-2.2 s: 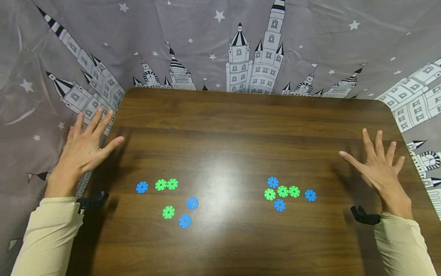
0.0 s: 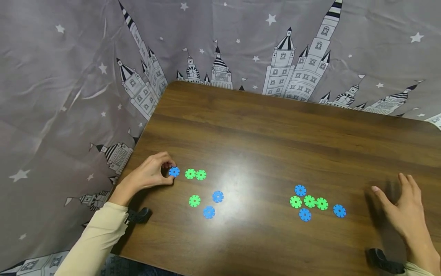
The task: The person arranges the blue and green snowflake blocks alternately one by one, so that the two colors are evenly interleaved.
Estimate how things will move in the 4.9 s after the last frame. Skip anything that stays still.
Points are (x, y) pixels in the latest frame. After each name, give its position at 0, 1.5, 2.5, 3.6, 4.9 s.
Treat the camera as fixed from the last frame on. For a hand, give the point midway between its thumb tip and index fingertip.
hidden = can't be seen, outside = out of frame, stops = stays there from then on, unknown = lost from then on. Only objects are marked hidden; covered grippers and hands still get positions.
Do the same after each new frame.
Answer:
blue snowflake block: (174, 172) (204, 133) (208, 131) stops
left hand: (165, 173) (196, 133) (200, 131) stops
right hand: (381, 182) (370, 202) (250, 195) (194, 175) (196, 180)

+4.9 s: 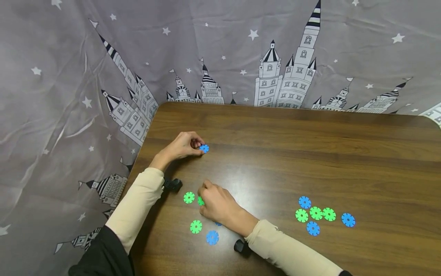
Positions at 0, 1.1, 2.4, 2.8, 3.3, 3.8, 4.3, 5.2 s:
green snowflake block: (201, 201) (228, 164) (215, 150) stops
left hand: (196, 149) (195, 150) (195, 149) (195, 150) (195, 150) (195, 150) (195, 149) (206, 149)
right hand: (194, 201) (218, 164) (208, 149) (207, 149) (208, 149) (208, 151) (212, 201) (218, 220)

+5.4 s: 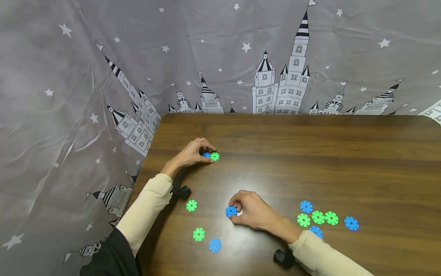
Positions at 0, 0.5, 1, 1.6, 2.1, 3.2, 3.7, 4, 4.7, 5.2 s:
blue snowflake block: (232, 211) (240, 180) (243, 174) (242, 169) (238, 161) (225, 156) stops
right hand: (223, 210) (232, 180) (235, 174) (233, 169) (230, 161) (216, 156) (216, 158) (215, 157) (199, 181) (184, 206)

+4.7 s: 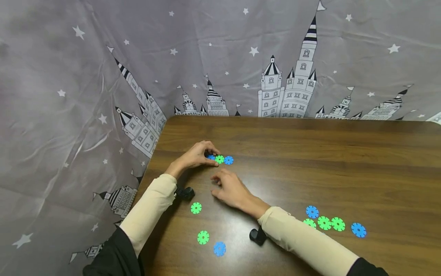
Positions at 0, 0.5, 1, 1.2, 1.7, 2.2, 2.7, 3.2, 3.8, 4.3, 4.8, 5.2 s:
green snowflake block: (196, 208) (196, 208) (196, 213) (197, 214) (199, 214) (202, 215) (214, 215) (229, 206) (242, 189) (242, 178) (240, 167) (239, 161)
left hand: (211, 159) (219, 158) (225, 159) (225, 160) (222, 160) stops
right hand: (204, 183) (189, 208) (187, 213) (188, 213) (194, 214) (197, 216) (205, 216) (219, 207) (231, 190) (232, 179) (230, 168) (229, 162)

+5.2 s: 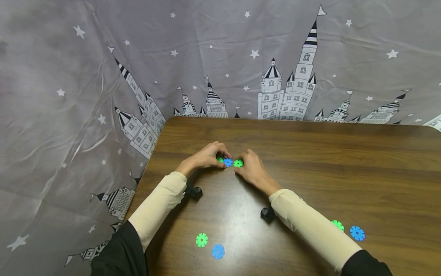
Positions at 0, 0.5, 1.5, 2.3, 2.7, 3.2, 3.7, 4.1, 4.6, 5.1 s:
blue snowflake block: (218, 252) (218, 252) (218, 252) (218, 252) (218, 253) (221, 258) (238, 244) (246, 230) (250, 214) (251, 206)
left hand: (220, 162) (220, 162) (220, 162) (230, 164) stops
right hand: (228, 164) (227, 163) (221, 169) (211, 247) (208, 253) (213, 256) (228, 243) (237, 228) (241, 214) (242, 206)

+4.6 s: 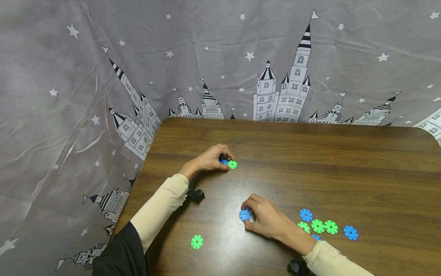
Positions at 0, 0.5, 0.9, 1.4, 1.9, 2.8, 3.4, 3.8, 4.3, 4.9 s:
blue snowflake block: (245, 215) (247, 207) (247, 201) (246, 188) (246, 180) (245, 167) (242, 165) stops
right hand: (236, 215) (238, 207) (238, 201) (237, 189) (237, 180) (235, 167) (233, 165) (233, 165) (228, 175) (197, 229)

